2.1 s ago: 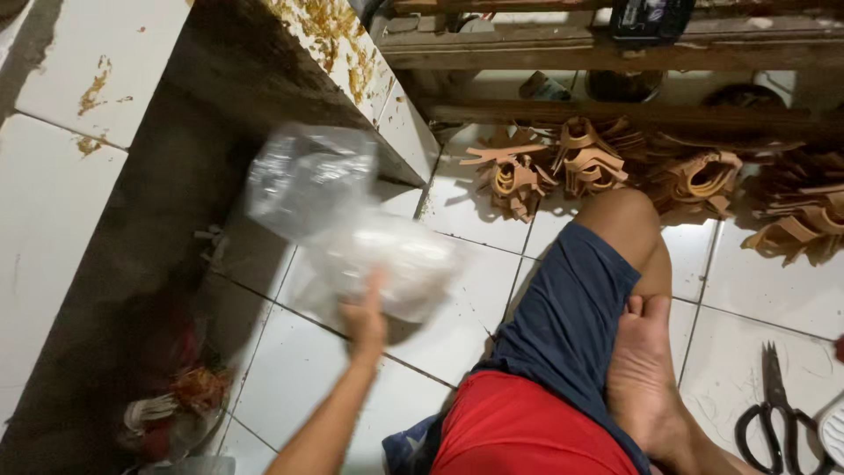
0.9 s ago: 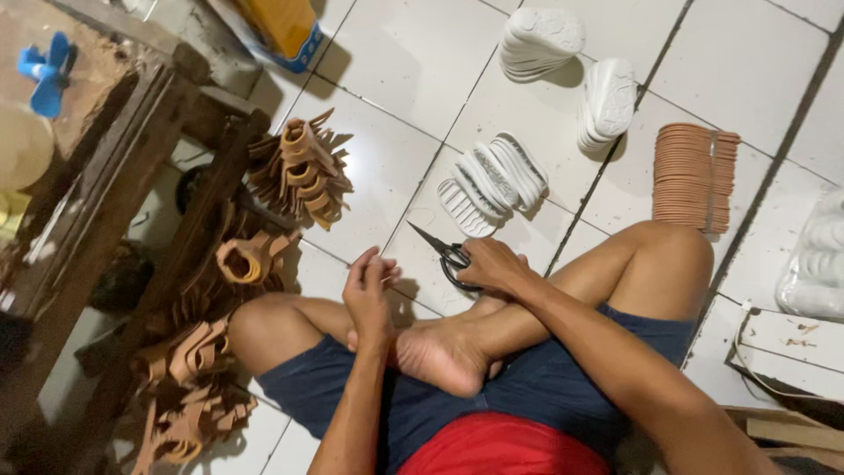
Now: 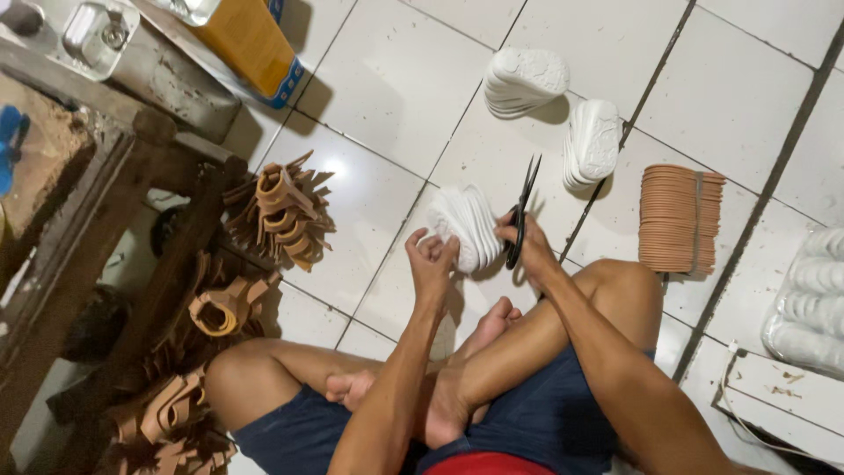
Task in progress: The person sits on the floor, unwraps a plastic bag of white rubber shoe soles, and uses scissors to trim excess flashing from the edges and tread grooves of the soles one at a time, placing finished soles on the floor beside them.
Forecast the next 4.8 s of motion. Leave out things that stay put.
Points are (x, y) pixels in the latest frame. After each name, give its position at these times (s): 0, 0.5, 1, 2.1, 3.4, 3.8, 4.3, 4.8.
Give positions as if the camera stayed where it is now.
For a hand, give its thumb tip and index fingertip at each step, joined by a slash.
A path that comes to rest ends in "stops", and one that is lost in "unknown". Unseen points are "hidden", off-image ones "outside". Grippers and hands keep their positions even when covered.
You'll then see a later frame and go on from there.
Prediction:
black scissors: (521, 211) (447, 200) (474, 260) (462, 278) (477, 327) (467, 336) stops
stack of white soles: (464, 228) (384, 185) (372, 164) (358, 208) stops
white rubber sole: hidden hidden hidden (336, 300) (334, 342) (353, 341) (398, 373) (396, 414)
left hand: (462, 218)/(425, 206) (411, 182)/(363, 123) (401, 169)/(349, 119) (341, 309)/(331, 288) (259, 369)/(261, 258) (299, 368)/(294, 267) (335, 370)/(361, 292) (333, 368)/(402, 348)
right hand: (479, 204)/(482, 197) (405, 182)/(414, 182) (443, 259)/(446, 267) (437, 282)/(444, 291) (495, 364)/(496, 328) (486, 378)/(472, 367) (487, 352)/(493, 333) (485, 347)/(502, 342)

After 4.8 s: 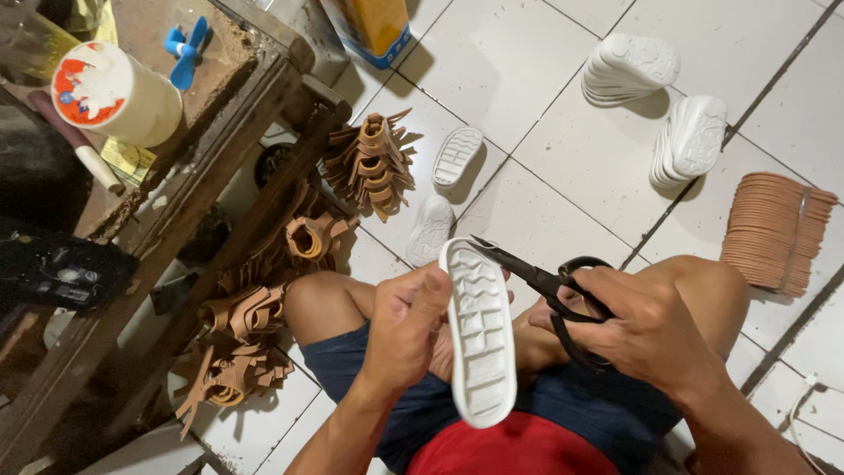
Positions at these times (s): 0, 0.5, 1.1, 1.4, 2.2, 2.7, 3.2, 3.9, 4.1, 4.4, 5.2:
black scissors: (543, 281) (566, 275) (556, 256) (559, 302) (561, 310) (543, 289) (558, 282) (541, 292) (540, 292) (542, 289) (546, 271)
white rubber sole: (479, 330) (455, 327) (465, 296) (406, 279) (455, 285) (487, 314) (498, 274) (498, 291) (494, 301) (493, 321) (455, 335)
left hand: (434, 274)/(489, 278) (464, 272)/(495, 280) (500, 339)/(467, 248) (448, 337)/(415, 238) (461, 356)/(470, 263) (479, 394)/(511, 315) (446, 281)/(440, 208) (461, 300)/(443, 234) (453, 301)/(442, 241) (436, 297)/(454, 247) (486, 287)/(501, 307)
right hand: (561, 300)/(579, 298) (546, 313)/(545, 300) (538, 297)/(528, 305) (545, 358)/(565, 288) (557, 358)/(608, 343) (542, 320)/(552, 306) (550, 328)/(547, 302) (554, 320)/(565, 294) (556, 314)/(566, 296) (554, 303)/(570, 293) (523, 309)/(514, 296)

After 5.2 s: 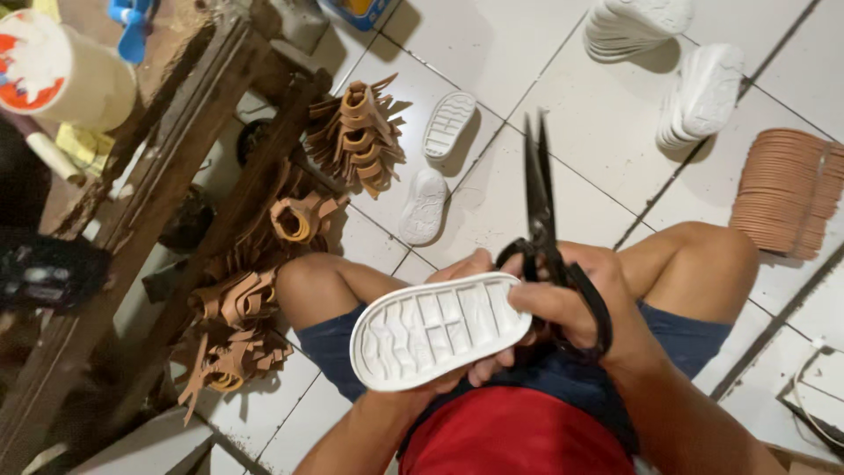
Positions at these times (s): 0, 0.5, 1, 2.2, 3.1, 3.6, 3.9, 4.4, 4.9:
black scissors: (543, 248) (554, 282) (555, 293) (546, 254) (543, 254) (542, 274) (535, 269) (525, 253) (536, 264)
white rubber sole: (440, 330) (367, 288) (399, 280) (482, 252) (562, 115) stops
white rubber sole: hidden hidden hidden hidden (434, 168) (445, 228) (466, 246) (479, 279) (474, 279)
left hand: (478, 269)/(495, 288) (453, 299)/(409, 222) (465, 328)/(418, 234) (447, 218)/(455, 215) (384, 146)/(376, 113) (378, 219)/(390, 156) (412, 233)/(413, 178) (429, 244)/(437, 200) (428, 257)/(427, 205)
right hand: (519, 290)/(509, 275) (548, 341)/(561, 284) (550, 337)/(598, 327) (524, 282)/(526, 286) (540, 279)/(538, 279) (532, 320)/(533, 302) (541, 308)/(538, 298) (537, 287)/(551, 275) (548, 294)/(570, 292)

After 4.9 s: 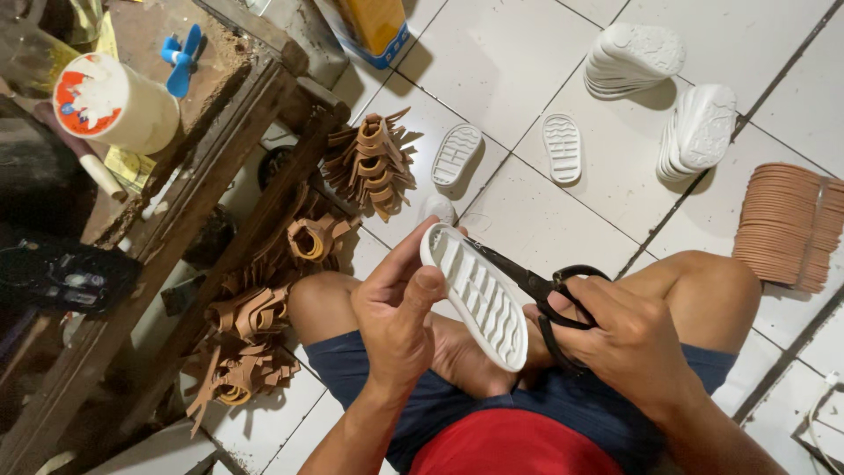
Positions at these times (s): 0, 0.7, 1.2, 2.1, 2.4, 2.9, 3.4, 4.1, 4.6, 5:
black scissors: (535, 285) (533, 280) (526, 276) (523, 269) (531, 241) (542, 300) (546, 302) (518, 301) (556, 252) (540, 304)
white rubber sole: (475, 296) (471, 327) (442, 343) (389, 336) (448, 328) (386, 296) (398, 293) (449, 304) (487, 303) (462, 298)
left hand: (431, 273)/(432, 226) (416, 273)/(450, 245) (404, 256)/(457, 272) (412, 253)/(468, 288) (484, 326)/(481, 274) (478, 306)/(409, 221) (474, 329)/(421, 243) (481, 391)/(486, 307) (449, 331)/(456, 225) (404, 283)/(419, 225)
right hand: (547, 315)/(568, 313) (553, 294)/(575, 312) (539, 290)/(570, 292) (527, 301)/(548, 279) (519, 287)/(511, 288) (541, 354)/(569, 313) (567, 338)/(585, 336) (533, 323)/(551, 317) (538, 314)/(532, 303) (553, 341)/(569, 312)

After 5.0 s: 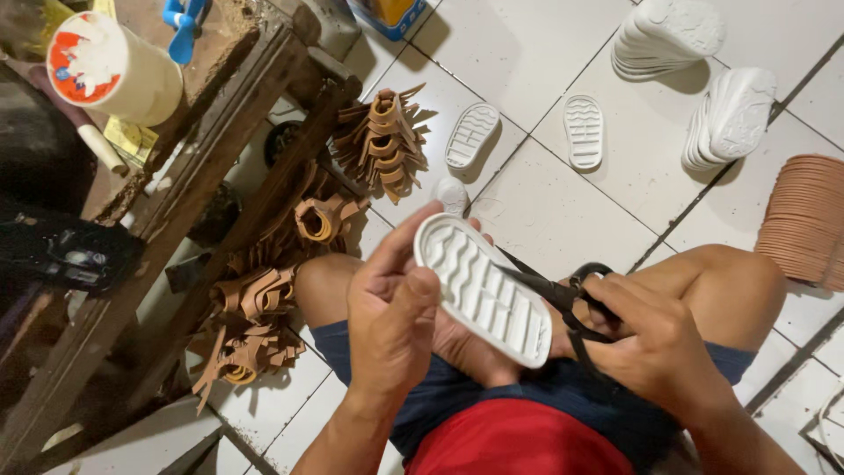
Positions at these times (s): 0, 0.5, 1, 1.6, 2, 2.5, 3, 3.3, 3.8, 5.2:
black scissors: (559, 297) (554, 287) (558, 291) (550, 267) (558, 260) (560, 313) (553, 302) (558, 305) (563, 304) (616, 225)
white rubber sole: (483, 290) (502, 312) (486, 353) (458, 352) (434, 260) (399, 255) (426, 319) (425, 303) (427, 297) (586, 130)
left hand: (423, 274)/(438, 210) (453, 295)/(463, 236) (438, 283)/(490, 271) (496, 286)/(544, 295) (448, 285)/(466, 218) (404, 286)/(428, 209) (480, 361)/(439, 244) (477, 348)/(444, 243) (473, 348)/(448, 245) (480, 246)/(465, 222)
right hand: (571, 335)/(590, 306) (571, 313)/(586, 307) (581, 314)/(602, 307) (534, 319)/(528, 313) (546, 297)/(528, 299) (550, 367)/(552, 315) (535, 358)/(579, 294) (545, 356)/(588, 309) (552, 354)/(597, 322) (574, 231)/(567, 233)

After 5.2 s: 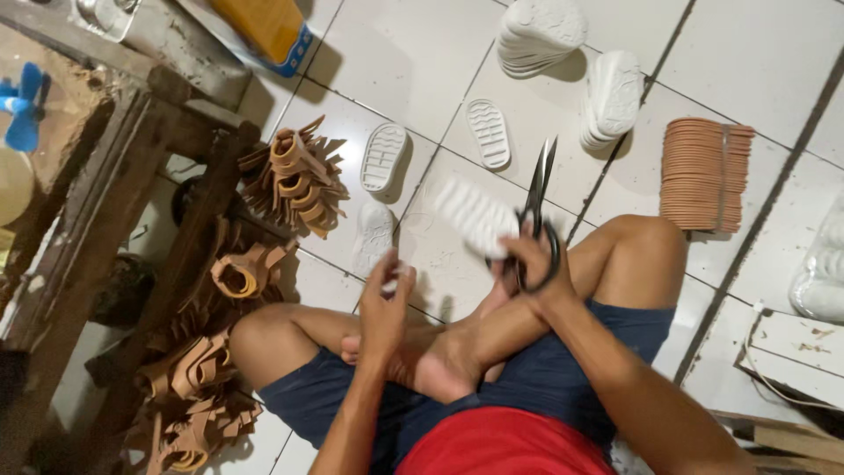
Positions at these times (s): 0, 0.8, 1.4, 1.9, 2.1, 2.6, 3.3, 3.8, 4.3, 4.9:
black scissors: (533, 218) (469, 278) (487, 314) (471, 312) (466, 303) (464, 299) (473, 277) (484, 302) (491, 320) (465, 312)
white rubber sole: (475, 218) (415, 300) (368, 293) (391, 303) (410, 315) (403, 358) (401, 363) (330, 318) (352, 332) (397, 330)
left hand: (412, 266)/(395, 243) (377, 283)/(378, 269) (308, 298)/(317, 244) (350, 316)/(348, 257) (363, 320)/(369, 263) (348, 328)/(405, 307) (411, 291)/(467, 327) (378, 349)/(359, 270) (402, 377)/(368, 282) (437, 394)/(431, 349)
right hand: (497, 232)/(492, 234) (446, 307)/(454, 303) (495, 364)/(498, 314) (480, 345)/(487, 324) (488, 332)/(483, 316) (481, 320)/(494, 315) (463, 322)/(460, 311) (487, 333)/(483, 311) (493, 368)/(528, 346) (492, 342)/(507, 340)

